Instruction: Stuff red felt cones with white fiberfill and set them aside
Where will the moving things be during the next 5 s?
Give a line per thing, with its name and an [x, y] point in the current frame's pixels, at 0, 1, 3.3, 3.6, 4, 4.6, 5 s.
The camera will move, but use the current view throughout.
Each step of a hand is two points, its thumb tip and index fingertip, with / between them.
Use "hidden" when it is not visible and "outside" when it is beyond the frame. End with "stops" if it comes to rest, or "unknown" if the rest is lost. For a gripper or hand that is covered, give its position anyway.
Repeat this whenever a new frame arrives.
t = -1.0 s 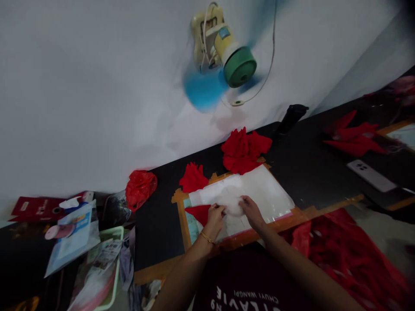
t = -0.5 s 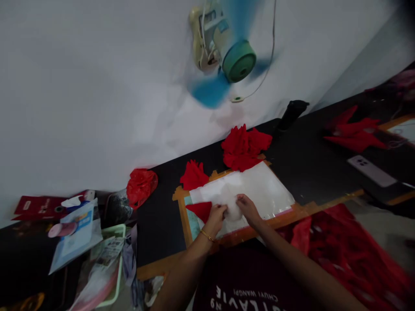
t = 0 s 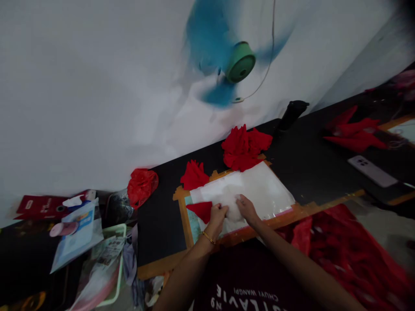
red felt cone: [202, 211] [202, 211] [207, 201] [203, 200] [209, 191] [205, 200] [200, 202]
white fiberfill wad: [231, 203] [228, 212] [219, 218] [217, 213] [215, 207] [215, 217] [213, 218]
left hand: [229, 208]/[227, 209] [224, 219]/[226, 211] [215, 212]/[217, 208] [214, 207]/[217, 204] [209, 204]/[212, 201] unknown
right hand: [235, 199]/[234, 201] [239, 213]/[227, 207] [214, 208]/[210, 206] [209, 209]/[210, 211] [211, 196]/[207, 195] [206, 203]/[205, 200] [203, 204]/[205, 210]

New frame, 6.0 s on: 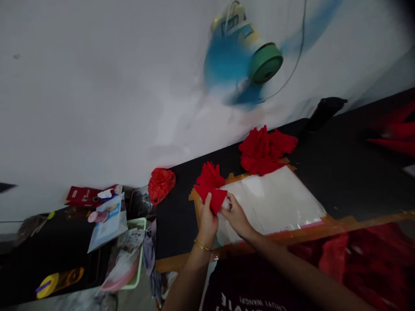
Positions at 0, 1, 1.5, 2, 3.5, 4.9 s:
red felt cone: [214, 198] [217, 207] [221, 211] [220, 210] [230, 208] [227, 204]
left hand: [210, 193]/[209, 187] [213, 194]/[207, 189] [216, 197]/[212, 193] [210, 195]/[213, 197] [232, 201]/[226, 193] [223, 193]/[227, 190]
right hand: [220, 208]/[221, 193] [220, 217]/[215, 217] [221, 218]/[214, 214] [228, 216]/[220, 214] [227, 214]/[218, 202] [232, 219]/[225, 214]

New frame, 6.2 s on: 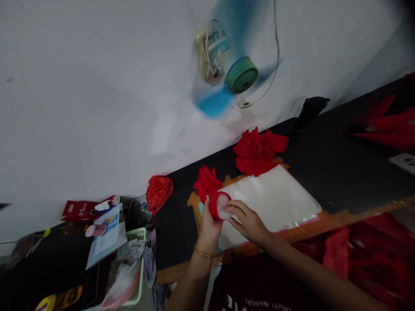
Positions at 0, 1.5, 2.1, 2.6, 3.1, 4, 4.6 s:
red felt cone: [215, 203] [225, 205] [222, 208] [228, 213] [213, 210] [227, 218] [217, 211]
white fiberfill wad: [224, 206] hidden hidden hidden [222, 221] stops
left hand: [210, 193]/[217, 195] [220, 203]/[224, 198] [215, 202]/[221, 197] [227, 210]/[226, 204] [205, 197]/[213, 197] [226, 206]/[225, 204] [211, 200]/[217, 204]
right hand: [231, 217]/[224, 211] [233, 215]/[227, 218] [229, 223]/[217, 217] [232, 231]/[218, 218] [235, 228]/[221, 220] [227, 228]/[218, 219] [230, 220]/[223, 216]

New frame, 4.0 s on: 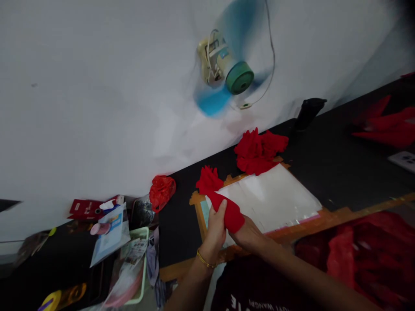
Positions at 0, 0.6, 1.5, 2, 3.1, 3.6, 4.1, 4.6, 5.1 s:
red felt cone: [228, 212] [218, 206] [223, 202] [232, 198] [235, 198] [244, 193] [233, 197] [243, 204] [227, 193]
white fiberfill wad: [224, 214] [223, 213] [233, 208] [242, 204] [245, 204] [242, 208] [240, 211] [247, 219] [238, 202]
left hand: [227, 200]/[226, 198] [213, 195]/[219, 199] [218, 194]/[223, 194] [228, 202]/[219, 196] [223, 194]/[223, 194] [237, 205]/[227, 194] [222, 202]/[221, 198] [234, 205]/[237, 203] [224, 193]/[227, 192]
right hand: [228, 222]/[220, 213] [231, 214]/[224, 210] [234, 204]/[231, 194] [243, 200]/[236, 192] [239, 210]/[238, 198] [237, 220]/[229, 215] [241, 213]/[233, 201] [232, 192]/[231, 194] [231, 207]/[228, 198]

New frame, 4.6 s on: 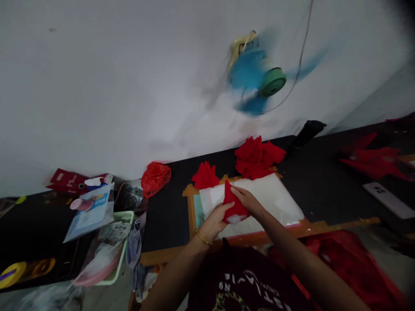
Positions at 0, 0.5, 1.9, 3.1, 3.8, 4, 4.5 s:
red felt cone: [233, 204] [221, 191] [224, 199] [368, 163] stops
white fiberfill wad: [234, 219] [229, 201] hidden [356, 156] stops
red felt cone: hidden hidden hidden hidden [203, 178] [204, 178] [222, 200]
left hand: [234, 200]/[235, 199] [226, 188]/[228, 188] [236, 202]/[232, 198] [225, 216]/[225, 216] [203, 183]/[201, 176] [205, 181]/[207, 179] [219, 198]/[221, 197]
right hand: [233, 189]/[231, 191] [229, 202]/[227, 195] [247, 197]/[252, 188] [357, 180]/[347, 182] [257, 211]/[250, 198] [251, 208]/[244, 206] [235, 201]/[234, 202]

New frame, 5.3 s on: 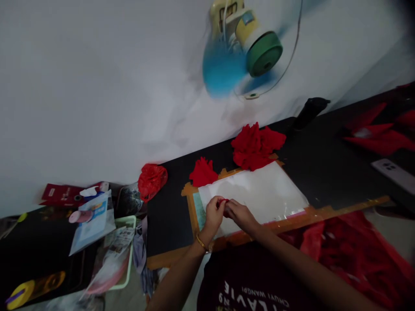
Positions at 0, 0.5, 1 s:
red felt cone: [223, 203] [231, 197] [215, 201]
left hand: [224, 201]/[226, 202] [240, 208]/[243, 208] [237, 205]/[241, 204]
right hand: [227, 209]/[223, 209] [237, 203]/[236, 204] [228, 210]/[229, 214]

